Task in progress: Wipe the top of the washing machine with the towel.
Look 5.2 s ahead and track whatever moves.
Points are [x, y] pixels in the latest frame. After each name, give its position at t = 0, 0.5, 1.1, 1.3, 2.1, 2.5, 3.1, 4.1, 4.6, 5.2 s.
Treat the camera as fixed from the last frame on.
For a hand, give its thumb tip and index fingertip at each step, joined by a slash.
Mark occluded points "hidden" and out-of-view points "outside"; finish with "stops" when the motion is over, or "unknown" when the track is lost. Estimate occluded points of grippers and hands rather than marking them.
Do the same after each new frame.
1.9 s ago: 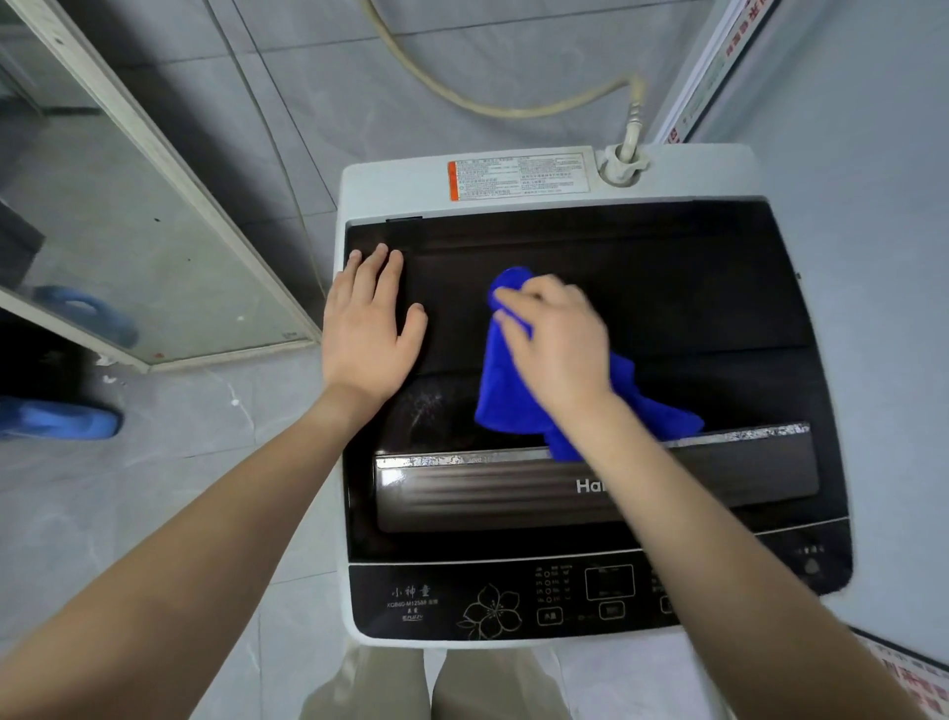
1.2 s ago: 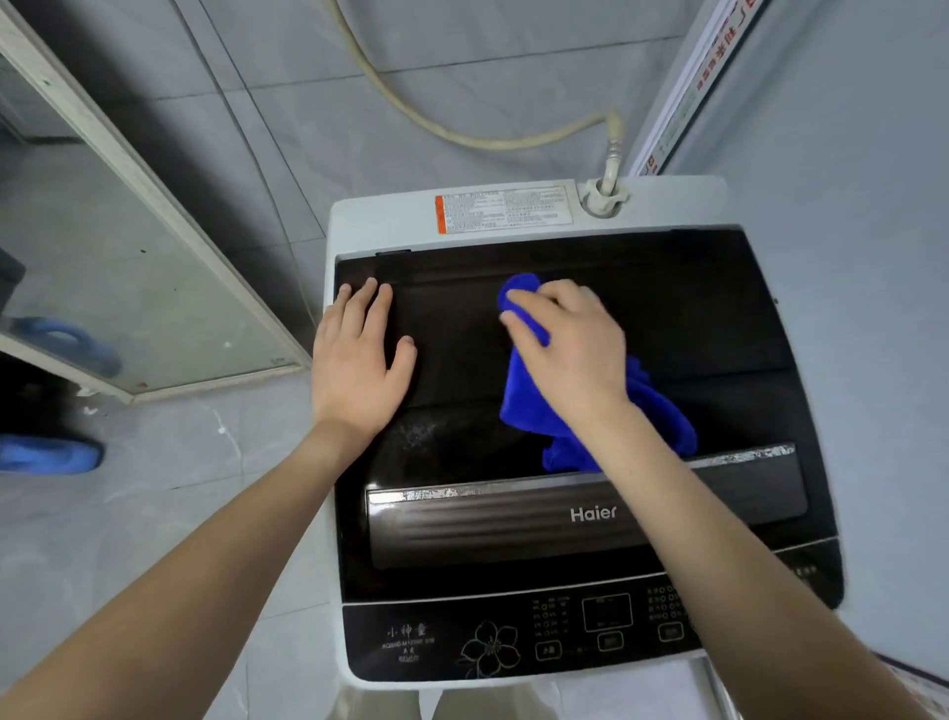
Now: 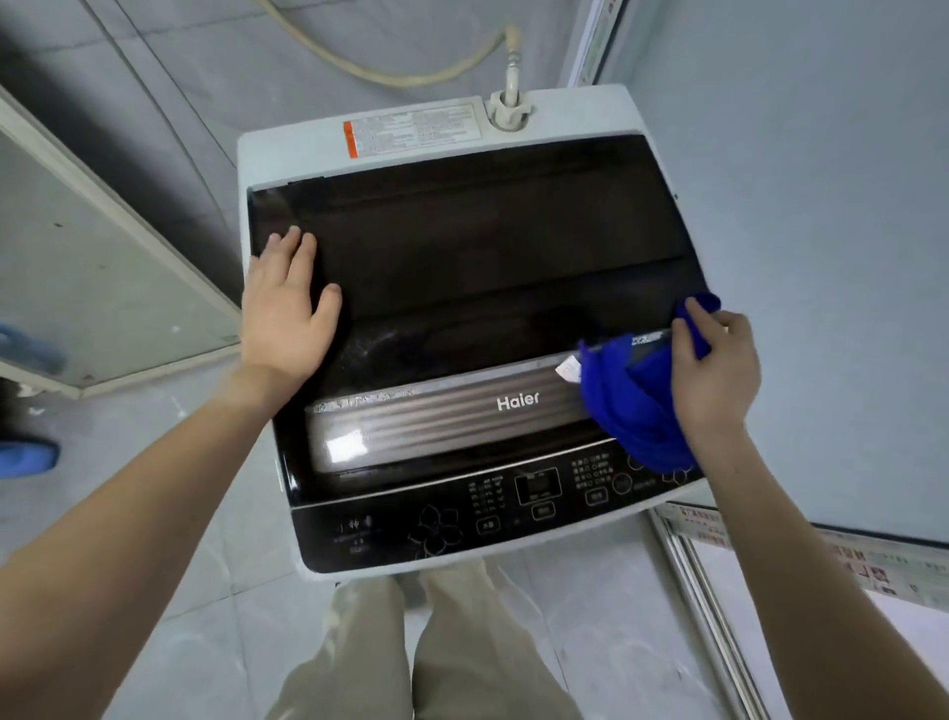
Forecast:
blue towel: [641, 398] [445, 532] [364, 549] [346, 586] [376, 582] [613, 495] [572, 524] [576, 532] [532, 554] [579, 550]
left hand: [329, 283]/[303, 240] [348, 390]/[335, 340] [299, 497]/[300, 431] [293, 514]/[296, 436] [299, 554]/[284, 496] [394, 556]/[380, 492] [490, 534]/[465, 469] [427, 564]/[403, 505] [400, 565]/[388, 517] [393, 567]/[387, 542]
right hand: [684, 323]/[691, 302] [441, 436]/[435, 402] [310, 491]/[312, 456] [340, 539]/[323, 507] [353, 532]/[325, 508] [624, 437]/[620, 405] [576, 464]/[571, 434] [523, 486]/[520, 456] [514, 495]/[508, 467] [583, 510]/[578, 486]

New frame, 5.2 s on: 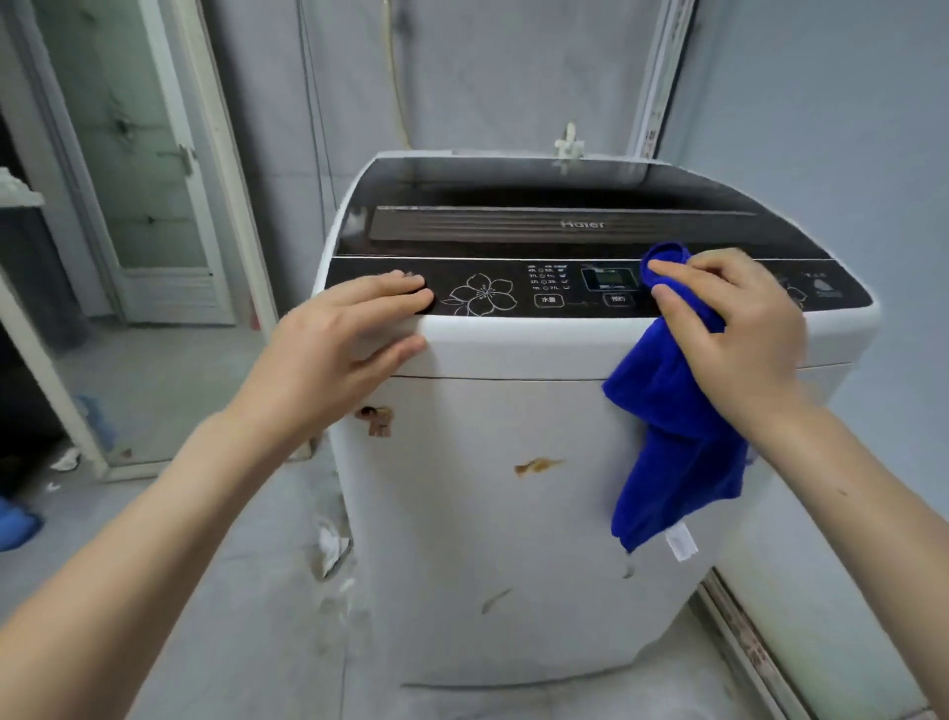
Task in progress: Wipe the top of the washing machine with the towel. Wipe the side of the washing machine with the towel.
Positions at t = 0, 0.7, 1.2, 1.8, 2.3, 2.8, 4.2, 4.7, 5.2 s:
blue towel: [676, 413] [762, 447] [546, 432] [569, 489] [617, 488] [711, 486] [713, 539] [742, 492] [701, 531]
left hand: [423, 338]/[425, 296] [381, 380]/[332, 305] [389, 375]/[341, 309] [393, 387]/[344, 305] [413, 398]/[389, 307] [625, 377]/[630, 307] [663, 384]/[647, 301] [651, 396]/[652, 299] [528, 447]/[518, 386]
right hand: [669, 287]/[658, 266] [793, 309]/[808, 279] [410, 339]/[416, 292] [516, 343]/[517, 318] [597, 361]/[597, 339] [824, 356]/[847, 337] [759, 456]/[779, 438] [793, 376]/[816, 349] [707, 433]/[716, 408]

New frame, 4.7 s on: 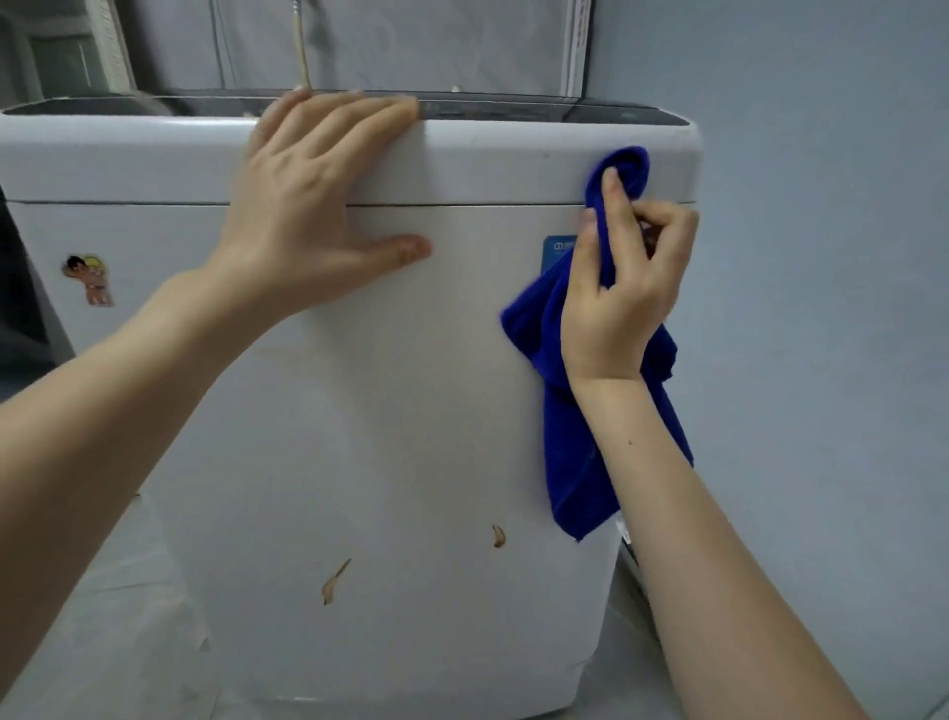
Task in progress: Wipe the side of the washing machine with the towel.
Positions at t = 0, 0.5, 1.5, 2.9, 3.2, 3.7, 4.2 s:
blue towel: [581, 383] [531, 436] [424, 523] [408, 547] [362, 437] [368, 596] [316, 571]
left hand: [425, 237]/[401, 104] [289, 318]/[261, 229] [210, 417]/[157, 329] [213, 436]/[158, 331] [188, 427]/[118, 336] [202, 477]/[106, 381] [198, 491]/[107, 387]
right hand: [604, 212]/[623, 173] [521, 301]/[525, 266] [342, 423]/[330, 420] [285, 456]/[282, 470] [311, 276]/[297, 254] [287, 491]/[287, 496] [212, 468]/[223, 470]

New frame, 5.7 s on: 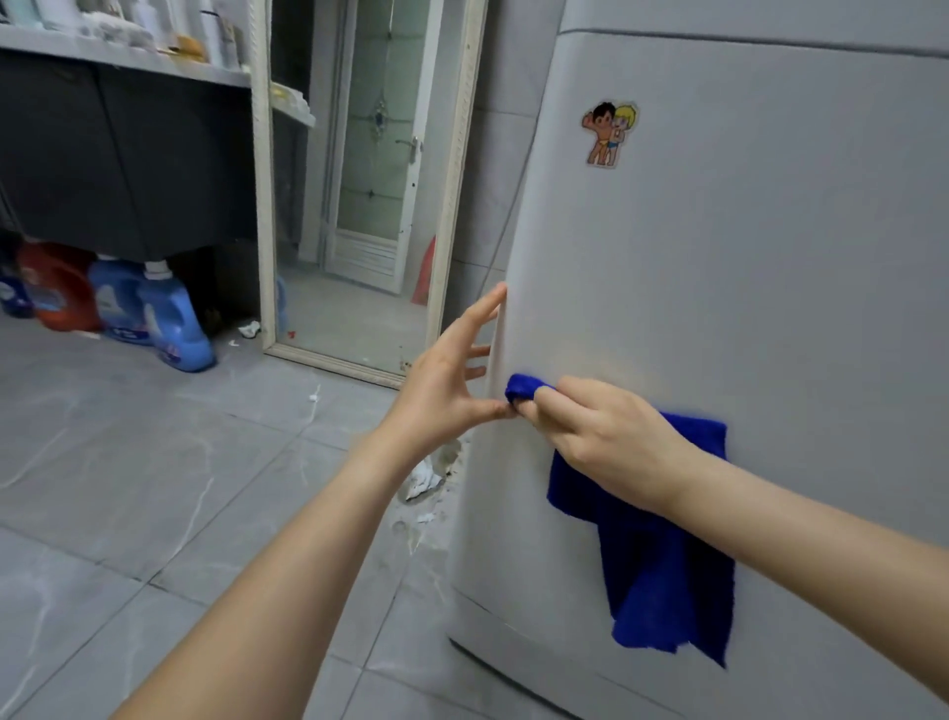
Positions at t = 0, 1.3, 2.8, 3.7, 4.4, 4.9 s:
blue towel: [649, 531] [677, 685] [543, 632] [593, 491] [743, 488] [757, 593]
left hand: [531, 413]/[504, 287] [557, 510]/[513, 412] [457, 539]/[460, 484] [495, 488]/[469, 430] [592, 469]/[559, 368] [672, 425]/[693, 339]
right hand: [561, 394]/[547, 396] [615, 571]/[600, 559] [495, 535]/[480, 525] [622, 382]/[598, 357] [817, 335]/[807, 295] [746, 449]/[717, 415]

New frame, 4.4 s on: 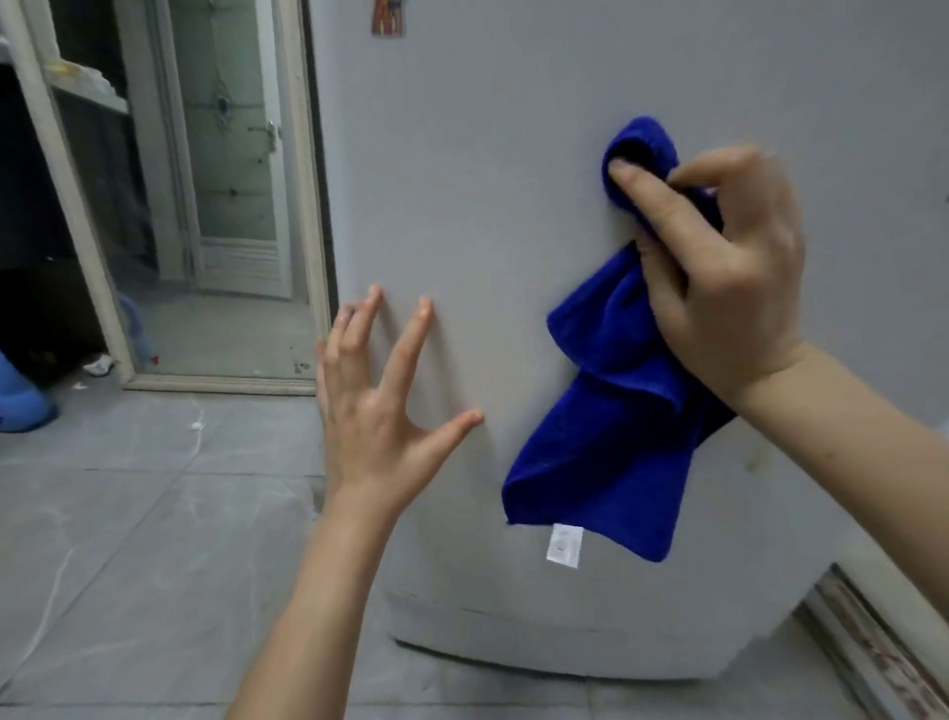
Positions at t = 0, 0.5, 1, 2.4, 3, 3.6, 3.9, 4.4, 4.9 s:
blue towel: [620, 383] [652, 487] [655, 510] [700, 583] [824, 438] [892, 318] [728, 592] [754, 581] [739, 602]
left hand: [479, 409]/[418, 305] [544, 339]/[543, 237] [660, 256]/[705, 172] [644, 403]/[640, 295] [684, 346]/[688, 239] [750, 280]/[745, 153] [705, 340]/[712, 242] [675, 417]/[691, 331] [615, 462]/[650, 401]
right hand: [656, 202]/[638, 158] [618, 345]/[585, 316] [729, 427]/[766, 393] [772, 502]/[842, 493] [899, 283]/outside outside [834, 505]/[896, 493] [849, 518]/[901, 516] [828, 563]/[865, 569]

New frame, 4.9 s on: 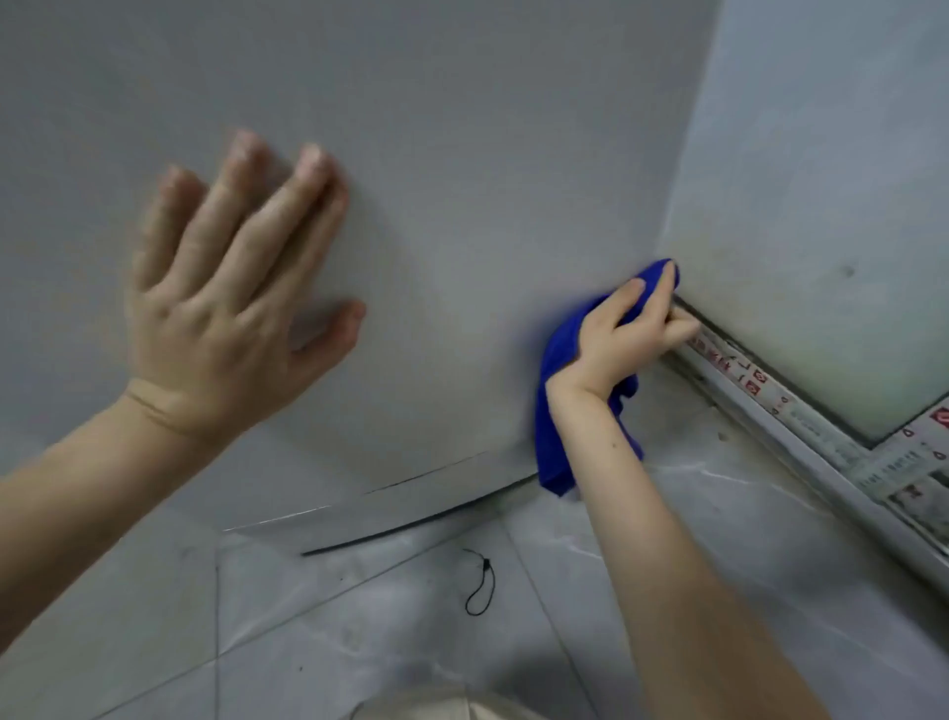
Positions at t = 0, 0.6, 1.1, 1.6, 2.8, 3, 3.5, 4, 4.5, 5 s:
blue towel: [571, 379] [485, 464] [389, 506] [381, 507] [332, 453] [332, 516] [290, 536] [207, 545] [133, 497] [249, 449]
left hand: [346, 289]/[317, 176] [325, 382]/[304, 307] [241, 418]/[208, 348] [241, 416]/[209, 347] [152, 423]/[30, 356] [162, 430]/[33, 372] [171, 436]/[31, 380] [161, 486]/[17, 418] [152, 497]/[13, 423] [157, 498]/[10, 425]
right hand: [637, 302]/[672, 293] [544, 402]/[578, 386] [424, 438]/[427, 408] [321, 440]/[301, 412] [324, 367]/[328, 330] [330, 445]/[312, 419] [308, 444]/[306, 423] [220, 438]/[188, 416] [132, 378]/[75, 351] [204, 390]/[185, 346]

